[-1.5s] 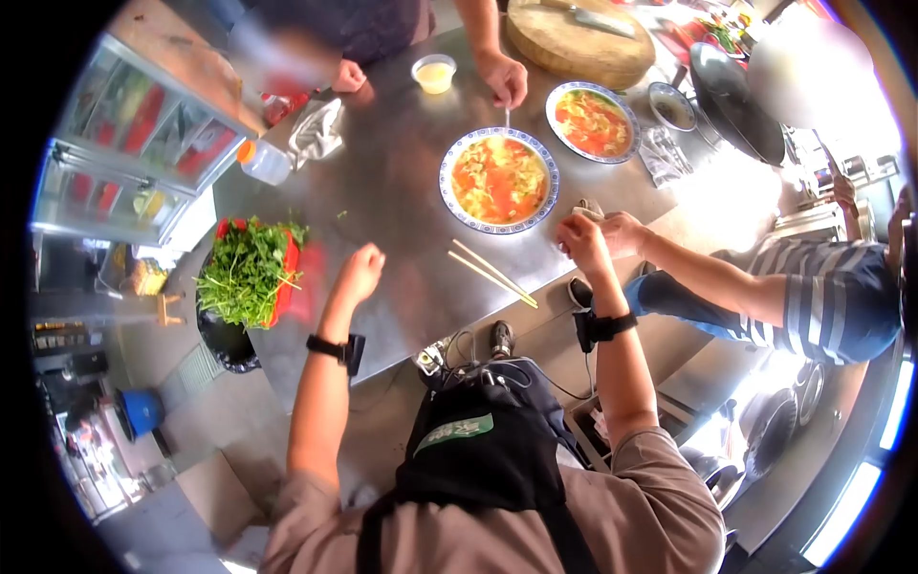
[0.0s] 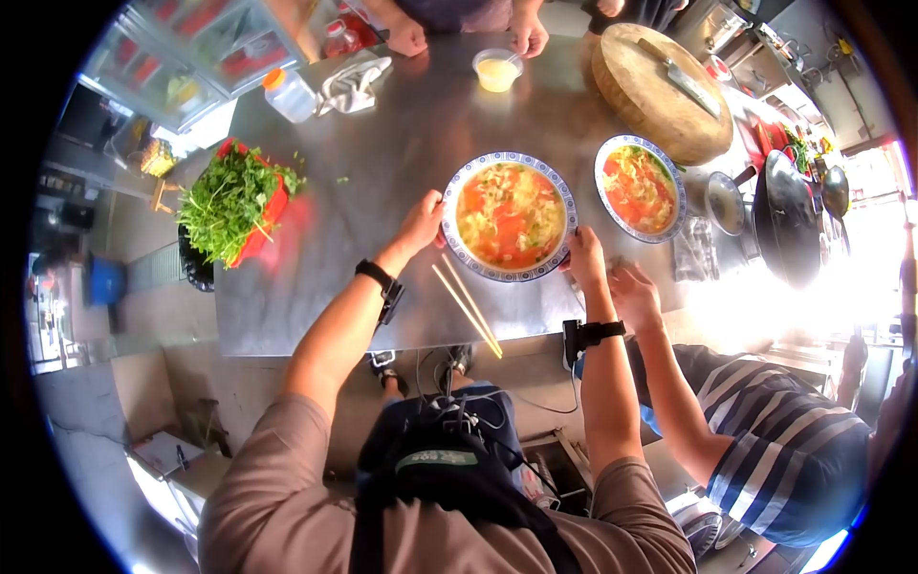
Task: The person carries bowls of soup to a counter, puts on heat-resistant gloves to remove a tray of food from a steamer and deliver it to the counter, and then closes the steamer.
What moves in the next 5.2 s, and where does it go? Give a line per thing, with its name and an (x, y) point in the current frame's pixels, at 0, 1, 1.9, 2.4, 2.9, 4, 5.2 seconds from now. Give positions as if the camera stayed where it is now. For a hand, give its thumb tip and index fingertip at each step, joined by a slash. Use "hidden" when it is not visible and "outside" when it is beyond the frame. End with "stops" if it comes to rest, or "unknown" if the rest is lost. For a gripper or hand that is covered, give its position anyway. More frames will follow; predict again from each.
blue-rimmed bowl of tomato egg soup: (509, 217) (267, 275) (74, 311) (57, 309) (51, 285) (57, 209) (64, 172)
left hand: (446, 202)/(446, 208) (223, 293)/(232, 296) (68, 335)/(73, 335) (53, 332)/(55, 332) (47, 302)/(49, 302) (53, 220)/(54, 220) (60, 179)/(61, 179)
right hand: (569, 234)/(568, 237) (326, 255)/(328, 254) (79, 281)/(82, 283) (61, 285)/(63, 286) (54, 266)/(55, 266) (61, 197)/(62, 197) (68, 163)/(69, 163)

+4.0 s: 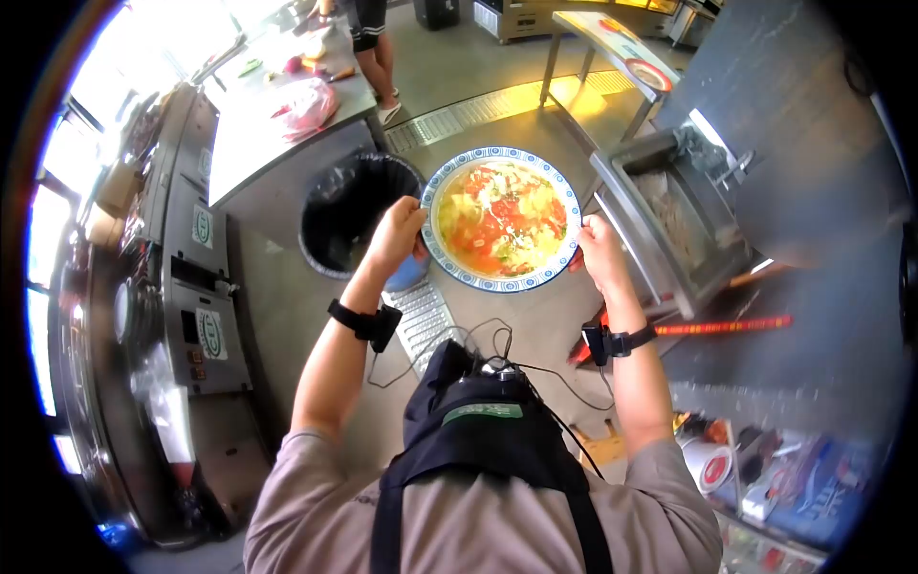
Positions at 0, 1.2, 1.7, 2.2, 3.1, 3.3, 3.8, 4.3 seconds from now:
blue-rimmed bowl of tomato egg soup: (501, 220) outside outside outside outside outside outside outside
left hand: (426, 210)/(430, 218) outside outside outside outside outside outside outside
right hand: (575, 228)/(572, 233) outside outside outside outside outside outside outside

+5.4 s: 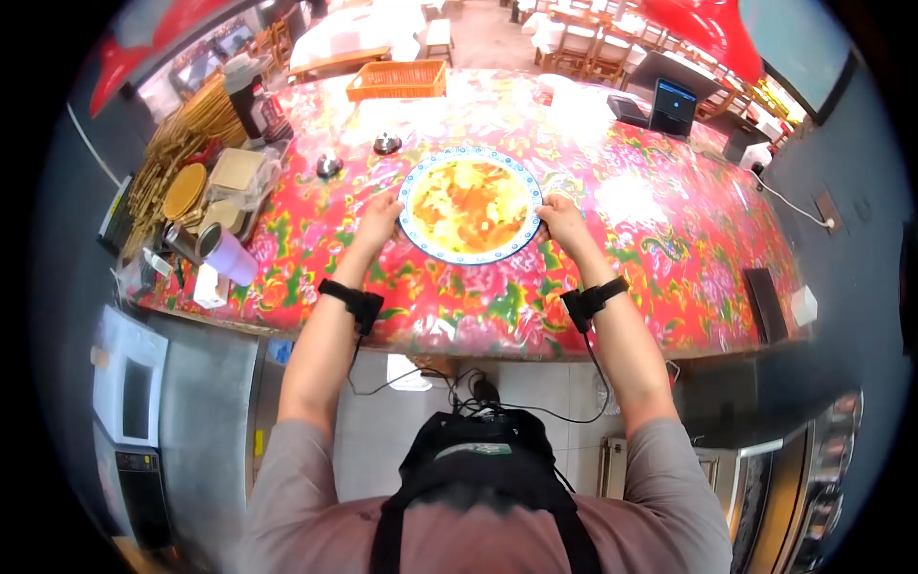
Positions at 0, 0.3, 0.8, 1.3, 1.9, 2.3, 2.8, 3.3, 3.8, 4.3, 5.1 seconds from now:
blue-rimmed bowl of tomato egg soup: (470, 205) (470, 160) (442, 171) (345, 308) hidden hidden hidden hidden hidden hidden hidden
left hand: (404, 202)/(409, 196) (408, 174)/(412, 179) (406, 175)/(414, 173) (286, 546)/(276, 536) unknown
right hand: (539, 206)/(534, 210) (522, 174)/(519, 178) (513, 178)/(511, 184) (383, 460)/(383, 462) outside unknown

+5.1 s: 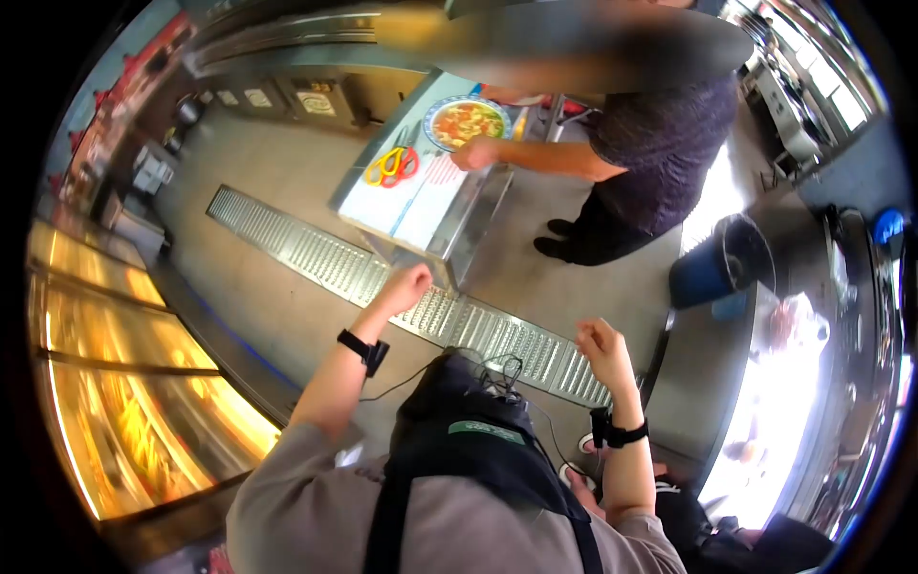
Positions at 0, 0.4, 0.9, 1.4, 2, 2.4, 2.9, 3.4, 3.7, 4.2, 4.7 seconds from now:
blue-rimmed bowl of tomato egg soup: (468, 125) (468, 125) (468, 125) (436, 87) (434, 101) (428, 99) (424, 98) (394, 96) (413, 104) (381, 94) (354, 65)
left hand: (431, 282)/(429, 284) (385, 166)/(385, 173) (409, 139)/(409, 146) (417, 137)/(416, 139) (418, 146)/(418, 148) (414, 138)/(414, 141) (401, 131)/(403, 135) (377, 132)/(380, 136) (389, 137)/(393, 141) (370, 116)/(372, 118) (347, 81)/(348, 82)
right hand: (583, 335)/(581, 329) (492, 168)/(491, 174) (495, 116)/(496, 118) (493, 125)/(492, 129) (490, 133)/(488, 136) (489, 130)/(487, 134) (472, 115)/(472, 120) (445, 113)/(444, 119) (456, 123)/(455, 128) (407, 105)/(406, 108) (371, 74)/(370, 76)

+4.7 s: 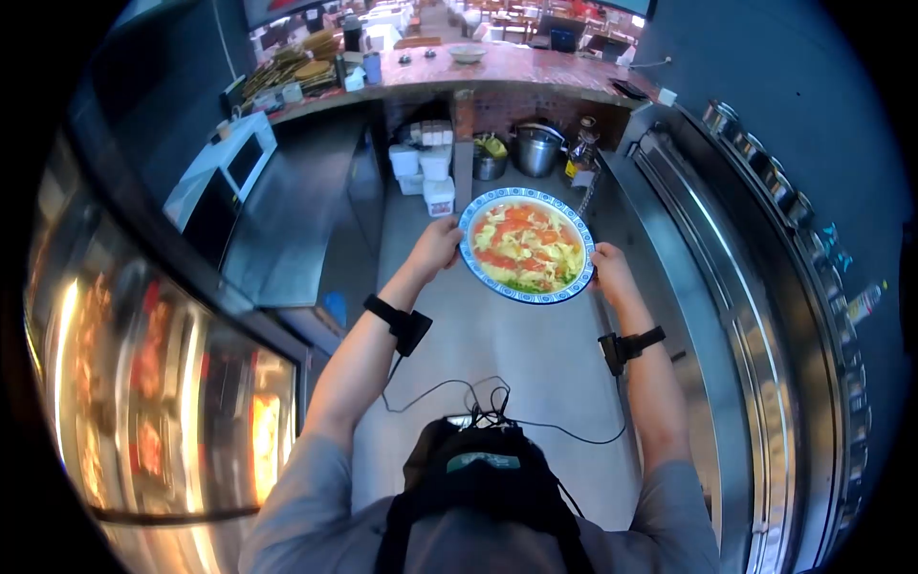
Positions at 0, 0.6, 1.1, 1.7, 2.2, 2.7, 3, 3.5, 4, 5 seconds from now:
blue-rimmed bowl of tomato egg soup: (526, 245) (542, 1) outside outside outside outside hidden hidden hidden hidden
left hand: (463, 229)/(467, 233) (508, 3)/(511, 5) outside outside outside outside (340, 197)/(318, 230) unknown
right hand: (594, 248)/(586, 251) (576, 13)/(574, 15) outside outside outside outside outside (138, 465)/(141, 474) unknown

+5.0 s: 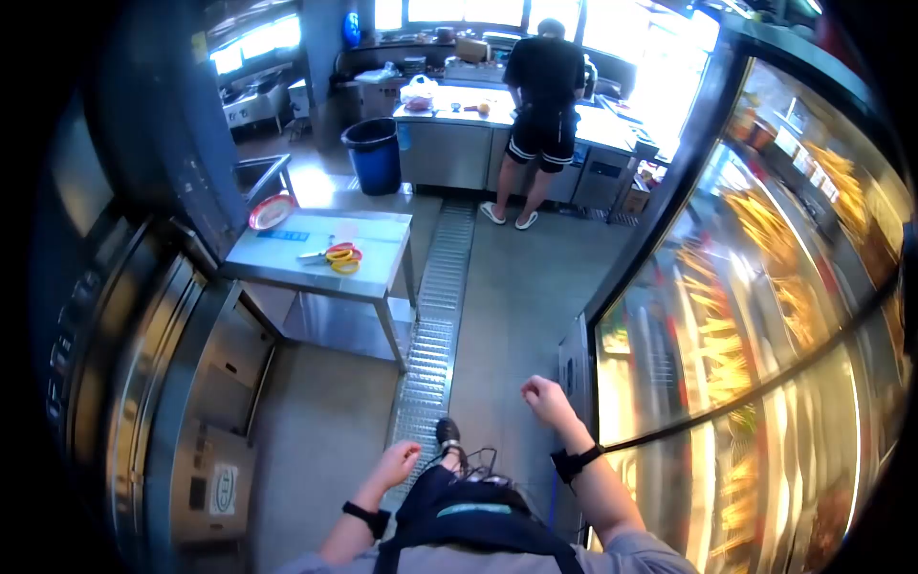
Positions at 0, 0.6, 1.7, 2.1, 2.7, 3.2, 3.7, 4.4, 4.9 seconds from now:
left hand: (420, 457)/(422, 450) (456, 219)/(457, 221) (330, 139)/(331, 140) (300, 143)/(300, 143) (269, 140)/(268, 142) (252, 142)/(251, 144) (269, 116)/(269, 117) (292, 126)/(294, 126) (296, 132)/(296, 133)
right hand: (530, 392)/(527, 390) (549, 239)/(547, 240) (367, 133)/(367, 134) (301, 116)/(301, 118) (294, 124)/(294, 125) (282, 119)/(281, 120) (297, 106)/(297, 106) (313, 105)/(314, 106) (314, 106)/(315, 106)

